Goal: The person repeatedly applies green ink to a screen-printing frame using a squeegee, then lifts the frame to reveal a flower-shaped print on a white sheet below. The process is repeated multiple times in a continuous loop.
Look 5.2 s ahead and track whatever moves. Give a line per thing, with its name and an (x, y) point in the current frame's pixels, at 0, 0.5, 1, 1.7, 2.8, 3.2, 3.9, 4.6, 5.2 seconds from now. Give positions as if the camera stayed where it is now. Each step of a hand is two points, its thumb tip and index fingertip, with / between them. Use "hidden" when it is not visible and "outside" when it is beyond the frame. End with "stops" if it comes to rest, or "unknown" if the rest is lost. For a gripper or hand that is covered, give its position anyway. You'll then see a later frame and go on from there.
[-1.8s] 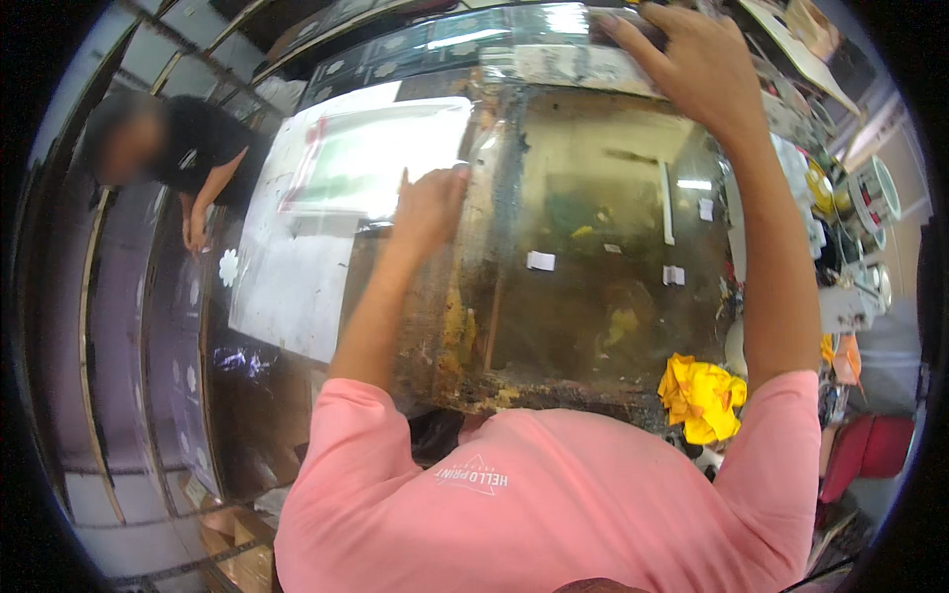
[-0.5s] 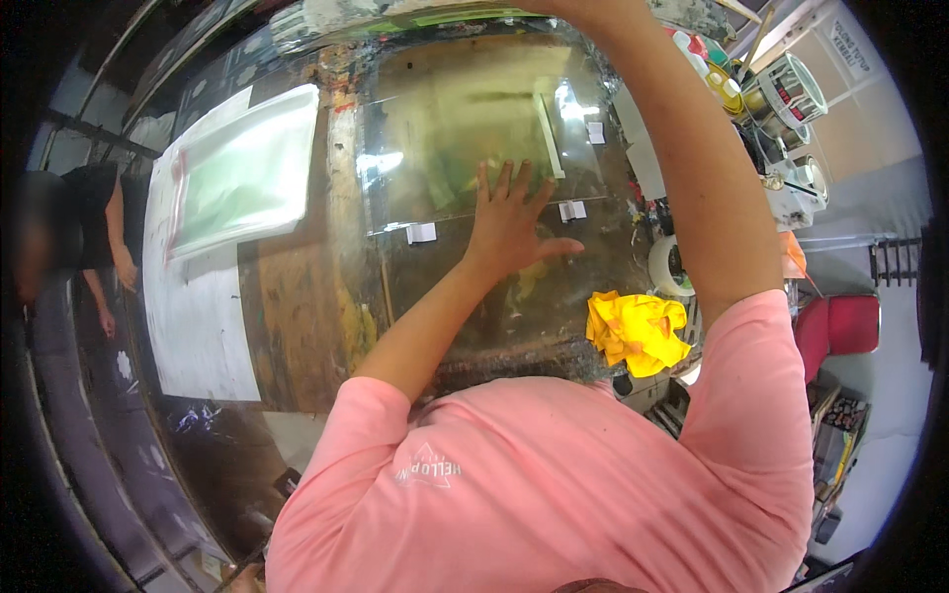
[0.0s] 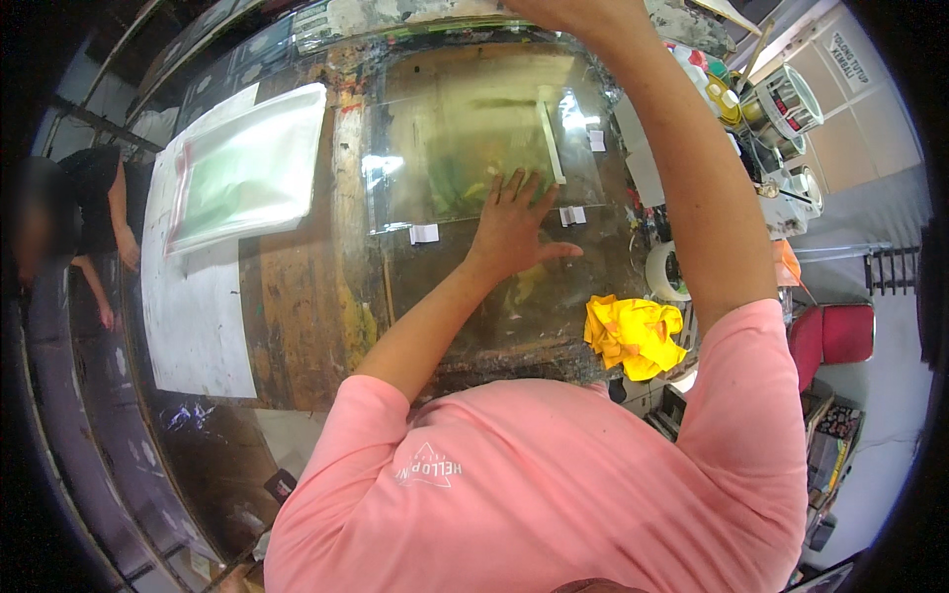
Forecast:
screen-printing frame: (445, 18) (482, 121) (484, 117) (488, 112) outside outside outside outside outside
wooden squeegee: hidden (507, 156) (504, 189) (485, 62) outside outside outside outside outside
clear plastic bag: (483, 157) hidden hidden hidden (493, 116) (490, 130) (253, 181) (124, 290) hidden
clear plastic bag: hidden hidden hidden hidden hidden hidden hidden (228, 184) (463, 147)
left hand: (574, 248)/(547, 180) (442, 235)/(388, 187) (442, 248)/(389, 195) (444, 241)/(381, 183) (474, 223)/(411, 176) (470, 213)/(412, 176) (185, 249)/(168, 235) (247, 201)/(248, 192) (555, 243)/(519, 170)
right hand: outside (491, 174)/(506, 152) (479, 207)/(479, 176) (453, 77)/(462, 63) outside outside outside outside outside

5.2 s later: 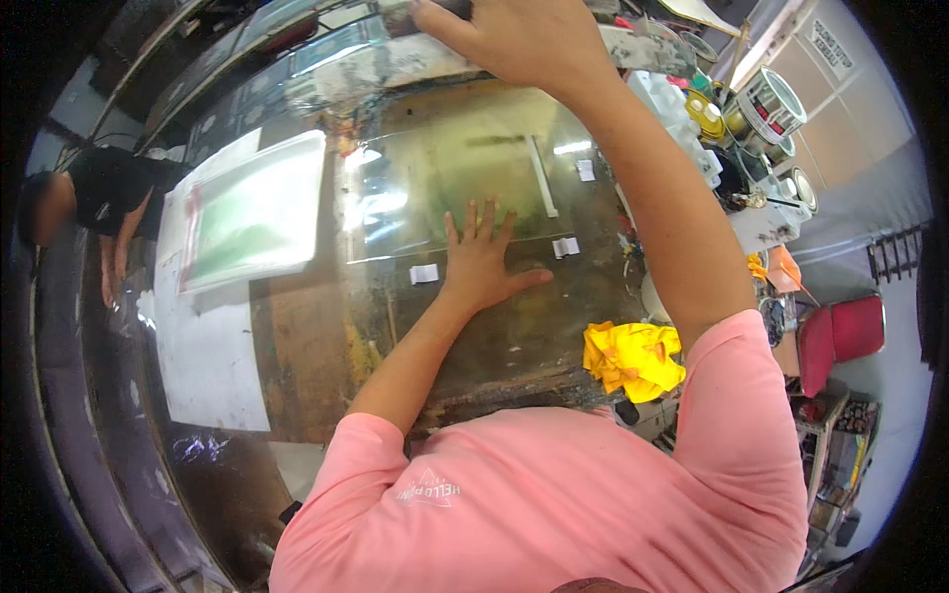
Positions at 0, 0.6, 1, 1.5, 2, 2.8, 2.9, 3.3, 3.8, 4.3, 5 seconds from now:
screen-printing frame: (430, 59) (441, 36) (422, 74) (470, 178) (471, 158) (485, 169) (481, 166) (457, 104) (430, 40) (381, 76) (381, 70)
wooden squeegee: (430, 15) (462, 133) (478, 195) (491, 253) (468, 123) (502, 236) (502, 238) (486, 57) (446, 37) (402, 18) (403, 10)
clear plastic bag: (452, 193) (479, 184) (468, 201) hidden hidden hidden hidden (476, 192) (480, 151) (253, 232) (144, 271)
left hand: (546, 278)/(508, 210) (573, 263)/(534, 202) (529, 238)/(496, 194) (445, 300)/(391, 259) (440, 283)/(388, 235) (441, 288)/(380, 245) (437, 279)/(377, 238) (439, 254)/(377, 206) (414, 180)/(387, 160) (207, 283)/(190, 271) (261, 248)/(258, 237)
right hand: (420, 10)/(478, 16) outside outside/(471, 3) (470, 264)/(479, 246) (438, 140)/(447, 122) (471, 244)/(493, 221) (471, 245)/(496, 220) (427, 68)/(474, 52) outside (383, 20)/(456, 15) (373, 19)/(442, 1)

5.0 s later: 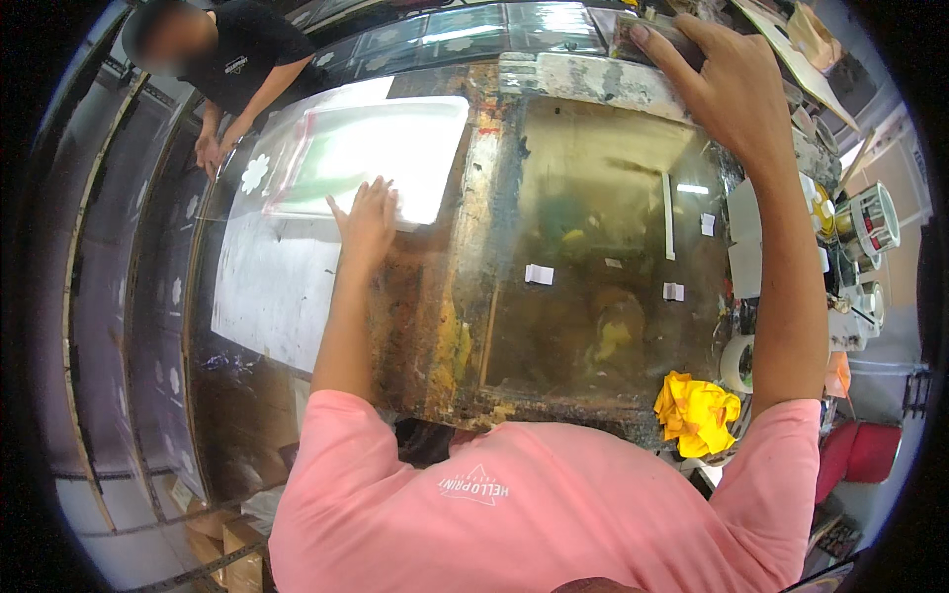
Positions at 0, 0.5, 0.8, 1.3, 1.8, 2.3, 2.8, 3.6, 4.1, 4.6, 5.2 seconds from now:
screen-printing frame: (623, 82) (660, 97) (663, 89) (659, 79) (648, 184) (621, 180) (622, 178) (662, 172) (655, 70) (644, 67) (609, 77)
wooden squeegee: (660, 40) hidden hidden hidden (659, 218) (628, 235) (622, 109) (691, 189) (690, 114) (679, 33) (664, 44)
clear plastic bag: (371, 160) (563, 208) (614, 211) (615, 207) hidden hidden hidden (640, 251) (641, 192) (474, 160) (301, 161)
left hand: (392, 193)/(386, 181) (623, 274)/(601, 222) (671, 305)/(658, 233) (673, 302)/(660, 231) (578, 254)/(526, 198) (557, 290)/(524, 231) (563, 284)/(523, 215) (576, 225)/(519, 172) (595, 249)/(553, 205) (369, 184)/(352, 164) (416, 210)/(403, 177)
right hand: (642, 38)/(685, 47) (665, 49)/(699, 70) (665, 37)/(697, 57) (663, 22)/(696, 46) (635, 217)/(652, 192) (601, 245)/(608, 218) (592, 107)/(603, 101) (653, 182)/(679, 175) (663, 26)/(692, 47) (657, 26)/(696, 45) (648, 39)/(676, 33)

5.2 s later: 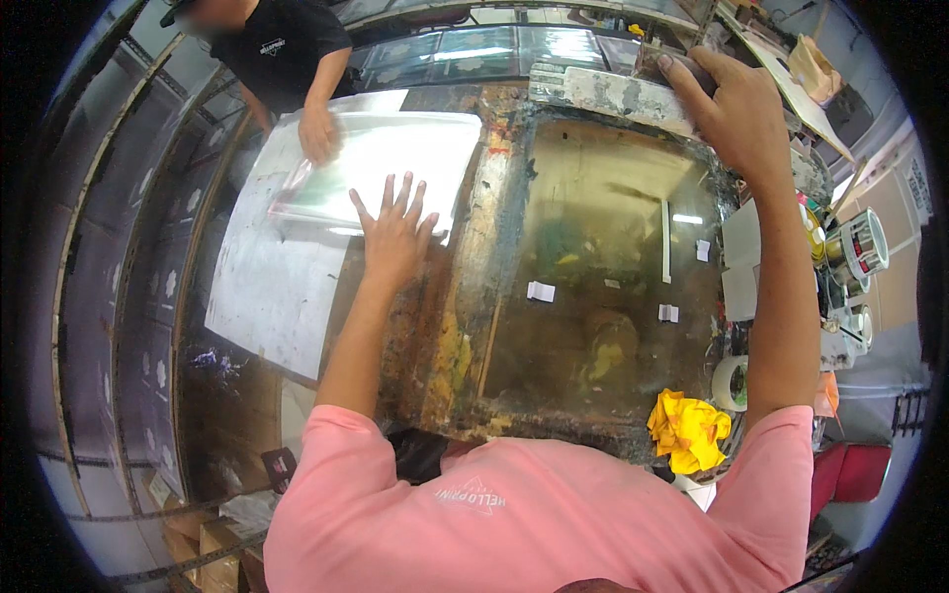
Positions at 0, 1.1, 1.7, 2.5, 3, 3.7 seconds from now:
screen-printing frame: (630, 96) (676, 107) (673, 111) (659, 131) (638, 213) (628, 195)
wooden squeegee: (682, 70) hidden hidden hidden (641, 272) (626, 129)
clear plastic bag: (389, 175) (586, 216) (627, 222) (618, 232) hidden hidden
left hand: (430, 213)/(419, 180) (646, 326)/(631, 251) (699, 318)/(679, 249) (681, 318)/(661, 262) (577, 303)/(539, 249) (567, 296)/(530, 231)
right hand: (669, 64)/(693, 60) (687, 68)/(710, 85) (694, 55)/(714, 69) (674, 65)/(705, 80) (626, 277)/(634, 268) (604, 126)/(613, 127)

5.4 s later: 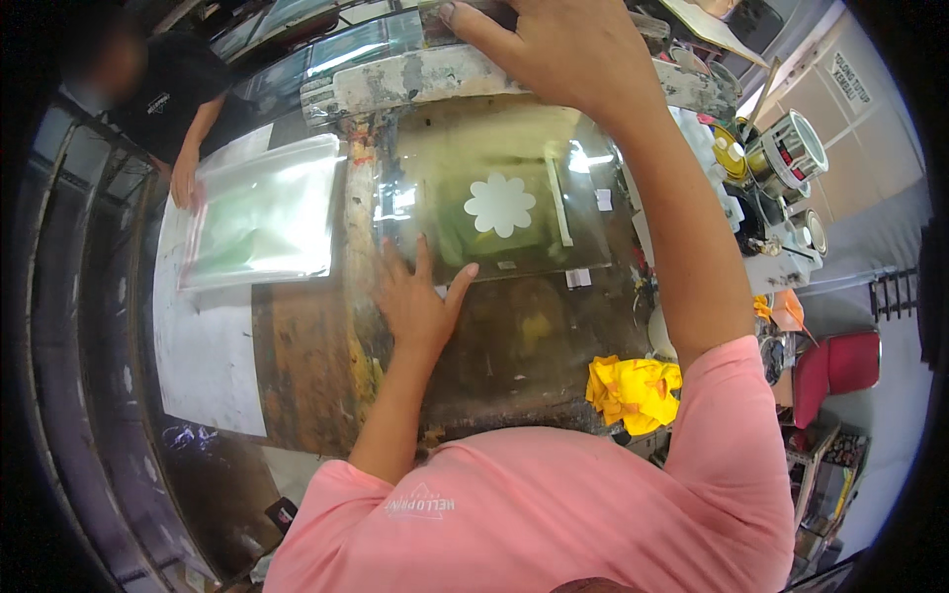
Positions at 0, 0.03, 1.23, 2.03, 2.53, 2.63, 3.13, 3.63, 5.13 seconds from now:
screen-printing frame: (467, 71) (465, 70) (399, 95) (451, 92) (483, 74) (480, 69) (481, 74) (467, 94) (497, 181)
wooden squeegee: (482, 18) (480, 18) (445, 29) (480, 29) hidden hidden hidden hidden (499, 139)
clear plastic bag: (494, 205) (493, 205) (213, 237) (213, 237) hidden hidden hidden hidden hidden
clear plastic bag: hidden hidden hidden (355, 227) (492, 196) (489, 194) (504, 218) (494, 229) hidden
left hand: (477, 280)/(419, 240) (471, 280)/(408, 246) (269, 270)/(248, 243) (432, 258)/(405, 228) (578, 295)/(537, 220) (581, 290)/(537, 216) (597, 302)/(556, 231) (548, 264)/(505, 223) (453, 310)/(392, 256)
right hand: (454, 13)/(516, 26) (454, 11)/(515, 24) (408, 26)/(495, 34) (441, 36)/(511, 27) (461, 12)/(526, 25) (460, 11)/(524, 23) (464, 10)/(522, 15) (448, 43)/(512, 45) (464, 154)/(476, 139)

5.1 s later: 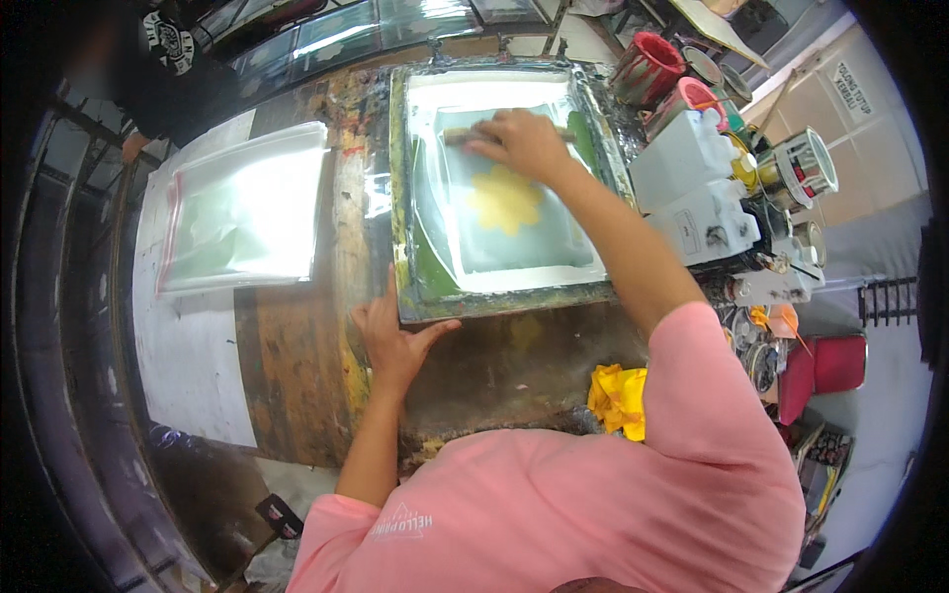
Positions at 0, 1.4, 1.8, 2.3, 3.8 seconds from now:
screen-printing frame: (507, 185) (505, 38) (438, 73) (441, 96) (500, 73)
wooden squeegee: (507, 136) outside outside (518, 17) hidden
clear plastic bag: hidden (498, 192) (220, 239) (135, 228) hidden
clear plastic bag: hidden hidden hidden (223, 248) (502, 221)
left hand: (456, 327)/(388, 268) (389, 223)/(346, 183) (180, 258)/(149, 244) (274, 285)/(259, 262) (597, 298)/(555, 226)
right hand: (469, 152)/(481, 136) outside outside (460, 23)/(534, 10) outside

